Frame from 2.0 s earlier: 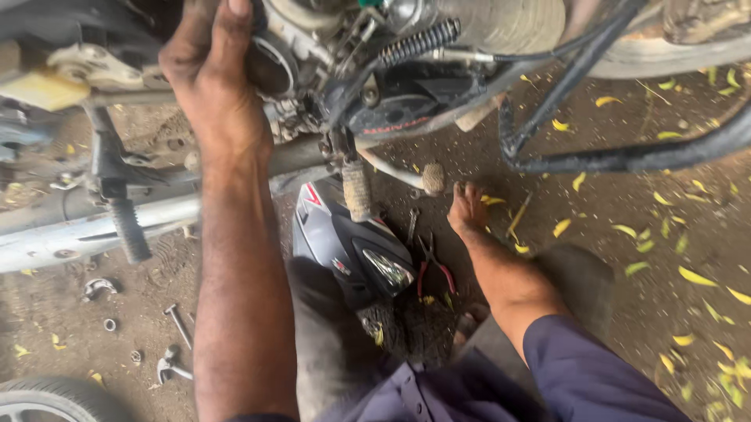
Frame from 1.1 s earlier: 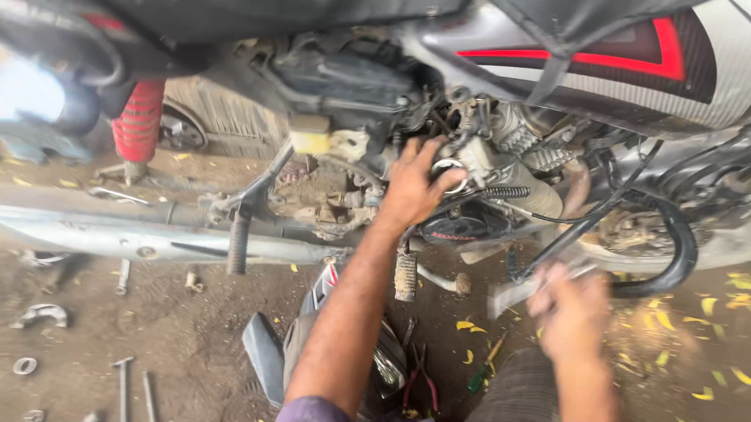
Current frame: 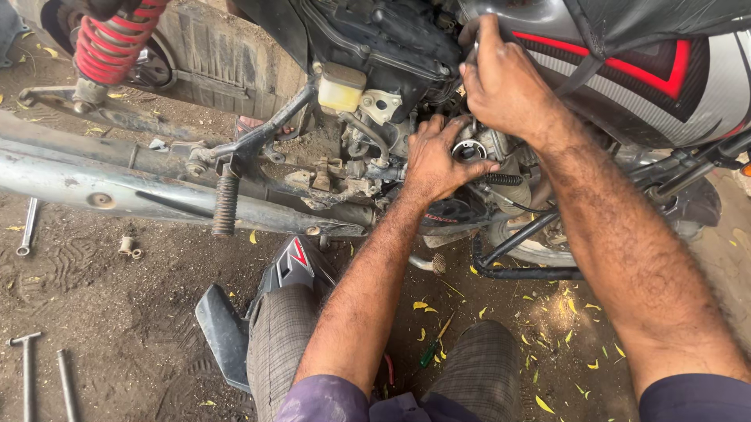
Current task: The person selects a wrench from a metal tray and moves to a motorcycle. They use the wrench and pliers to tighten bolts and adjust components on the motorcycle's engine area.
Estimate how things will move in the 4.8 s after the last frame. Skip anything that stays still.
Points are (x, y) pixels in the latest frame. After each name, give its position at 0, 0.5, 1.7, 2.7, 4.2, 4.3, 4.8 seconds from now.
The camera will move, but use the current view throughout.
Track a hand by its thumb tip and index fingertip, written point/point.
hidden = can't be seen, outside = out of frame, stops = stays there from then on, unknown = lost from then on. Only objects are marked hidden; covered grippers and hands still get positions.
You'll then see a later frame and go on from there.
small steel wrench: (473, 64) (467, 74) (500, 116) (482, 111) (491, 81) (491, 78) (475, 71)
left hand: (497, 173)/(468, 118) (490, 174)/(467, 117) (487, 173)/(463, 117) (496, 170)/(473, 107) stops
right hand: (465, 67)/(472, 36) (464, 82)/(465, 54) (497, 130)/(498, 119) (472, 46)/(479, 11) (490, 46)/(490, 73) (490, 44)/(492, 72) (474, 56)/(474, 61)

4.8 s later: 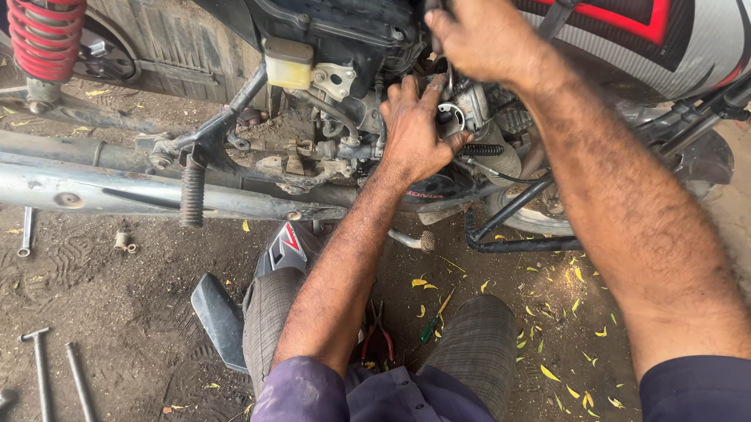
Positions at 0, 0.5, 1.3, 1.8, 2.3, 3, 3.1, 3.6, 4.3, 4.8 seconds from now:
small steel wrench: (437, 35) (441, 38) (448, 44) (428, 140) (545, 174) (482, 272) (479, 273) (469, 221) hidden hidden
metal carburetor: (462, 110) (460, 111) (456, 111) (449, 114) stops
left hand: (466, 140)/(441, 74) (452, 130)/(449, 85) (450, 140)/(437, 72) (452, 139)/(445, 83) (426, 95)/(440, 85) (430, 97)/(437, 90) (433, 97)/(441, 90) (434, 99)/(433, 87) stops
right hand: (433, 18)/(435, 25) (405, 125)/(398, 104) (442, 5)/(443, 23) (443, 130)/(425, 117) (536, 175)/(537, 165) (481, 270)/(479, 265) (476, 272)/(473, 267) (458, 224)/(453, 213) (422, 145)/(450, 122) (435, 138)/(453, 126)

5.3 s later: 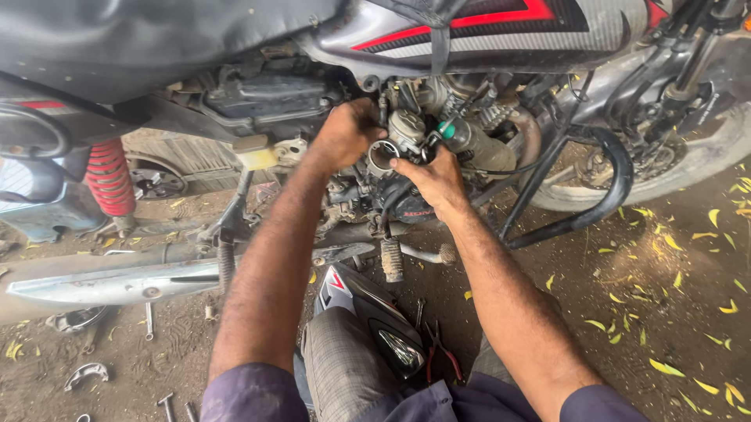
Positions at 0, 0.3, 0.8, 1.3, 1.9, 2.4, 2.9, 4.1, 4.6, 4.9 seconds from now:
small steel wrench: hidden hidden hidden hidden hidden hidden (471, 206) (435, 143) (429, 147) (426, 150)
metal carburetor: (399, 138) (403, 140) (399, 138) (401, 142) (395, 148) (391, 151) stops
left hand: (381, 134)/(381, 127) (389, 134)/(382, 122) (386, 135)/(379, 128) (388, 135)/(381, 128) (380, 125)/(376, 117) (411, 165)/(366, 141) (406, 165)/(368, 130) (409, 169)/(366, 134) (403, 174)/(374, 136) (401, 174)/(373, 134)
right hand: (394, 165)/(412, 146) (397, 167)/(412, 148) (396, 165)/(411, 147) (397, 167)/(412, 151) (386, 176)/(422, 161) (405, 194)/(426, 151) (458, 172)/(452, 166) (433, 150)/(429, 141) stops

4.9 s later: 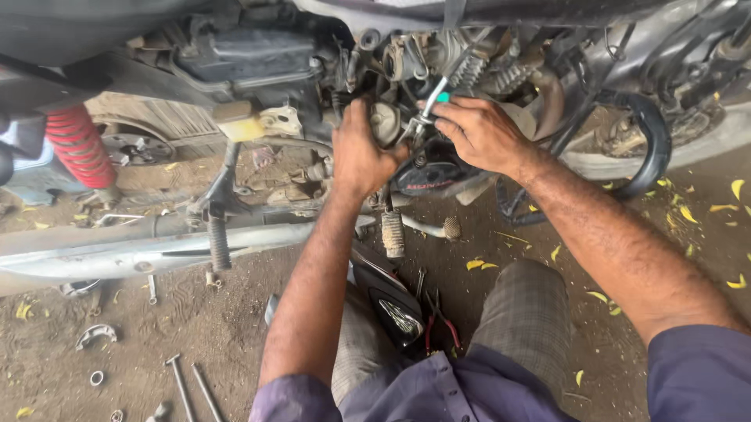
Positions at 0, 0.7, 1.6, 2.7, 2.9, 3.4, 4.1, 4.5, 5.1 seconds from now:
small steel wrench: (432, 120) (446, 115) (474, 140) (452, 189) (449, 206) (456, 214) (458, 283) stops
metal carburetor: (385, 122) (384, 118) (386, 122) (379, 102) (395, 122) (398, 138) (400, 147) (399, 142) (407, 145)
left hand: (402, 149)/(371, 102) (401, 141)/(364, 97) (417, 145)/(367, 95) (392, 132)/(360, 76) (394, 147)/(374, 90) (409, 163)/(362, 125) (383, 111)/(370, 97) (387, 123)/(367, 90) (390, 129)/(355, 115)
right hand: (440, 125)/(433, 112) (445, 123)/(438, 108) (458, 143)/(442, 119) (457, 212)/(450, 193) (457, 220)/(448, 207) (462, 232)/(460, 224) (456, 272)/(459, 259) (407, 103)/(402, 91) (371, 92)/(379, 97)

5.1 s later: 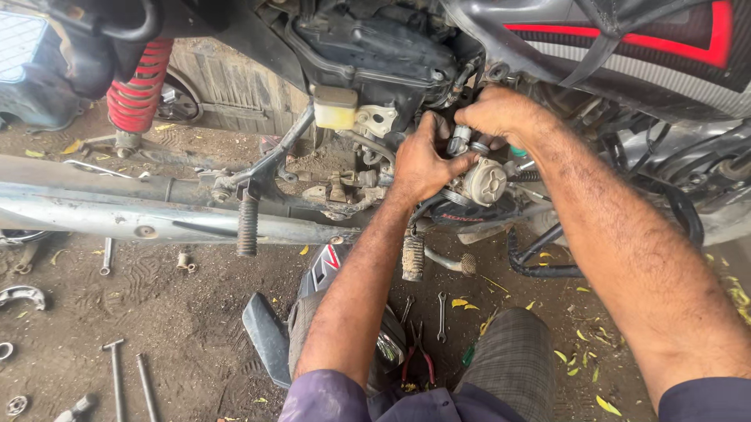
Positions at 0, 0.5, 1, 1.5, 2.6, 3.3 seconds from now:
red-handled pliers: (417, 354) (417, 354) (417, 354) (414, 352) (537, 292) (507, 169)
metal carburetor: (479, 178) (481, 176) (472, 179) (464, 176) (470, 182) (469, 184)
left hand: (474, 159)/(441, 136) (476, 154)/(450, 130) (437, 129)/(448, 135) (446, 120)/(460, 118) (453, 122)/(462, 114) (451, 123)/(459, 119)
right hand: (457, 120)/(459, 126) (459, 120)/(465, 116) (509, 187)/(510, 192) (417, 350)/(424, 353) (546, 280)/(528, 267) (543, 191)/(515, 168)

